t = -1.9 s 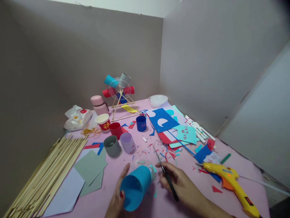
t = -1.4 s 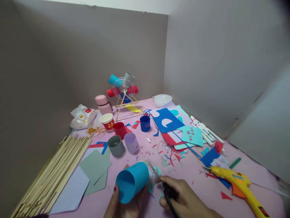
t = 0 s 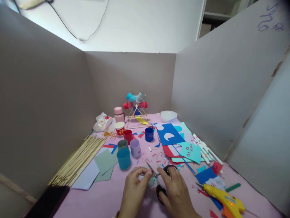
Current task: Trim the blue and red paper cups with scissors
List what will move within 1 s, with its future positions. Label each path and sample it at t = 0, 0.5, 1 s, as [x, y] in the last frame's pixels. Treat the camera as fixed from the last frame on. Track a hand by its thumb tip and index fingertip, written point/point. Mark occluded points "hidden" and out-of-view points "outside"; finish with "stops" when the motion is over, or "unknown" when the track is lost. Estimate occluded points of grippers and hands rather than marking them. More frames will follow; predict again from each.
left hand: [150, 169]/[151, 173] [151, 167]/[149, 165] [150, 168]/[150, 175]

